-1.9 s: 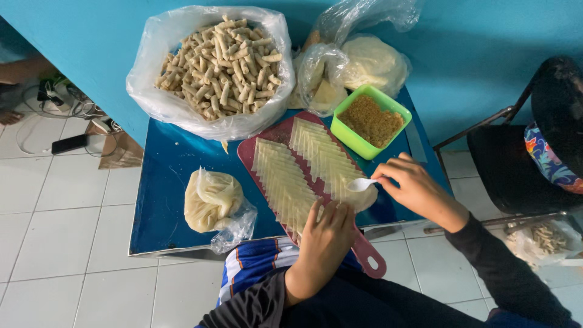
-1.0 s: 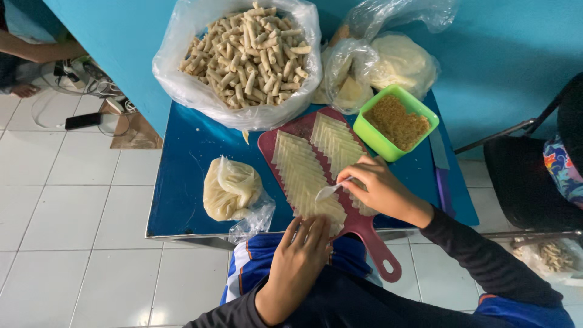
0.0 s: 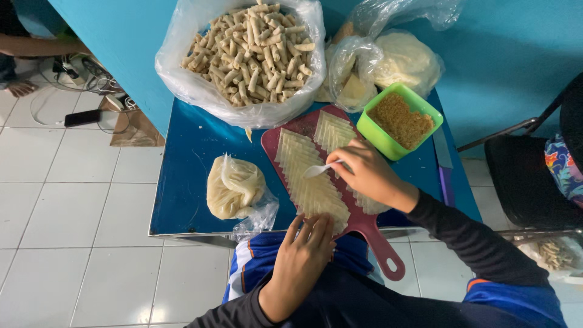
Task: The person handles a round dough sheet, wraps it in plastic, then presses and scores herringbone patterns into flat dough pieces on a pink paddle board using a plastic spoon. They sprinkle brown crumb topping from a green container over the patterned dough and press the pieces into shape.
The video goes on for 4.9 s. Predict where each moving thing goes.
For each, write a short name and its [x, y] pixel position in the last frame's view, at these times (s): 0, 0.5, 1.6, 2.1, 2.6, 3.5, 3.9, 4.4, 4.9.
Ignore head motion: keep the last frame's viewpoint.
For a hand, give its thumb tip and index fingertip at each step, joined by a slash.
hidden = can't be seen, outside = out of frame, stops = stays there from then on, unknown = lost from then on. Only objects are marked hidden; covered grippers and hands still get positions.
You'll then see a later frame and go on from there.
white plastic spoon: [320, 169] [333, 192] [308, 154] [313, 137] [306, 137] [304, 125] [302, 128] [310, 143] [321, 158]
left hand: [332, 247]/[329, 221] [332, 247]/[330, 219] [332, 241]/[332, 219] [333, 242]/[334, 220] [327, 239]/[331, 216] stops
right hand: [332, 167]/[332, 163] [344, 188]/[343, 183] [319, 151]/[320, 148] [325, 134]/[325, 131] [308, 129]/[309, 128] [311, 121]/[311, 118] [312, 124]/[312, 121] [317, 135]/[318, 132] [333, 154]/[333, 150]

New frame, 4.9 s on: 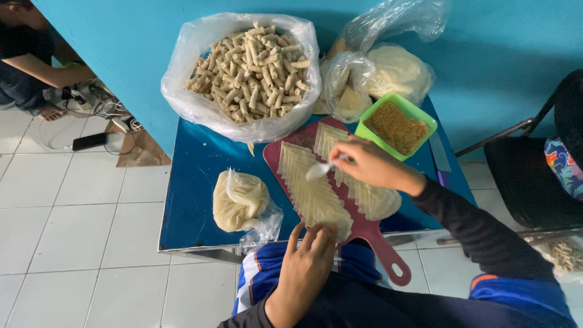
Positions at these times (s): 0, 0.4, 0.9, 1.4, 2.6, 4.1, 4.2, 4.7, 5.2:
white plastic spoon: [322, 169] [343, 205] [330, 183] [322, 188] [379, 184] [349, 186] [351, 186] [350, 195] [343, 174]
pink paddle cutting board: [332, 188] [332, 188] [332, 188] [332, 188] [326, 187] [312, 190] stops
left hand: [330, 249]/[333, 226] [328, 252]/[330, 228] [327, 252]/[329, 229] [325, 253]/[329, 227] [318, 251]/[323, 234] [351, 261]/[347, 227] stops
right hand: [335, 164]/[334, 160] [355, 203]/[355, 199] [344, 182]/[344, 178] [331, 184]/[332, 180] [393, 188]/[390, 182] [363, 186]/[361, 181] [367, 188]/[365, 183] [364, 194]/[362, 190] [356, 174]/[355, 171]

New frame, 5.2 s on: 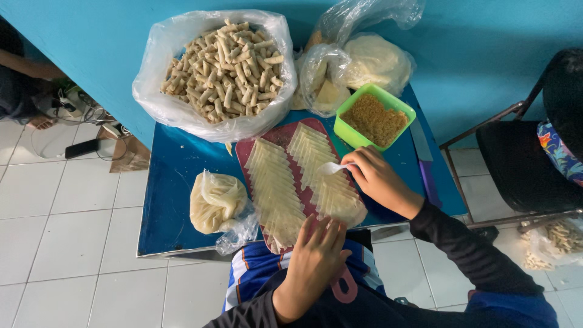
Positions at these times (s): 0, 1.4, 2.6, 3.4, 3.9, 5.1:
white plastic spoon: [335, 168] [340, 172] [345, 180] [335, 151] [335, 150] [332, 144]
right hand: [348, 168]/[346, 164] [355, 170]/[354, 165] [357, 177]/[356, 173] [349, 150]/[347, 145] [348, 153]/[346, 147] [344, 146]/[342, 141]

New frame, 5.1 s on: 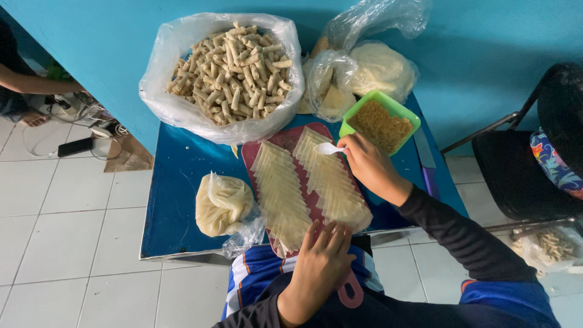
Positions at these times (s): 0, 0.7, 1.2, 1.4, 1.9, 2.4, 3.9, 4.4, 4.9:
white plastic spoon: [332, 149] [348, 183] [331, 146] [332, 160] [337, 161] [330, 156] [308, 171] [311, 184] [335, 183]
translucent plastic spoon: [212, 188] [212, 188] [212, 188] [212, 188] [212, 188] [212, 188] [252, 183] [269, 180] hidden
left hand: [352, 261]/[347, 227] [349, 262]/[345, 231] [351, 262]/[346, 229] [352, 262]/[346, 228] [353, 261]/[347, 227] [353, 263]/[351, 228] [245, 190]/[238, 180] [264, 190]/[258, 190] [279, 220]/[280, 209]
right hand: [343, 151]/[342, 146] [360, 179]/[360, 175] [344, 150]/[342, 145] [344, 160]/[342, 157] [349, 160]/[347, 154] [341, 153]/[338, 151] [325, 177]/[318, 166] [330, 190]/[321, 187] [355, 188]/[347, 188]

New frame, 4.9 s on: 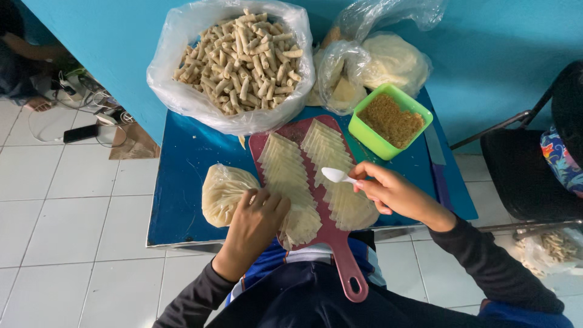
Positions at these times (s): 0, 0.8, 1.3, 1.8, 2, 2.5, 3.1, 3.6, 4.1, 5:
white plastic spoon: [340, 177] [327, 195] [305, 200] [298, 196] [299, 198] [302, 200] [302, 200] [309, 202] [313, 204] [353, 145]
translucent plastic spoon: hidden hidden hidden [282, 194] [281, 195] [278, 193] [274, 191] [229, 188] stops
left hand: [282, 212]/[284, 201] [287, 213]/[285, 208] [285, 206]/[289, 193] [287, 207]/[286, 187] [286, 207]/[285, 189] [285, 205]/[282, 186] [263, 194]/[257, 186] [275, 252]/[276, 228] [289, 254]/[297, 229] [303, 244]/[298, 228]
right hand: [360, 183]/[352, 182] [347, 199]/[340, 191] [319, 188]/[312, 185] [310, 189]/[305, 186] [313, 192]/[305, 190] [319, 191]/[308, 191] [317, 190]/[304, 189] [328, 196]/[317, 191] [328, 205]/[320, 196] [369, 148]/[366, 139]

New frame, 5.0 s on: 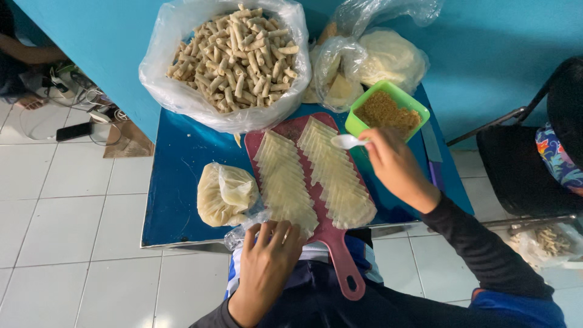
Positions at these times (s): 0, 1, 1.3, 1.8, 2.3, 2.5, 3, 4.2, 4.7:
white plastic spoon: [350, 142] [340, 151] [333, 144] [328, 128] [339, 135] [346, 140] [325, 130] [331, 126] [320, 117]
left hand: [301, 242]/[295, 226] [333, 224]/[327, 199] [333, 224]/[329, 200] [335, 226]/[330, 199] stops
right hand: [366, 145]/[363, 137] [357, 152]/[350, 146] [353, 146]/[346, 140] [348, 136]/[339, 127] [358, 140]/[355, 133] [367, 143]/[360, 136] [345, 134]/[341, 130] [352, 133]/[341, 123] [339, 122]/[329, 115]

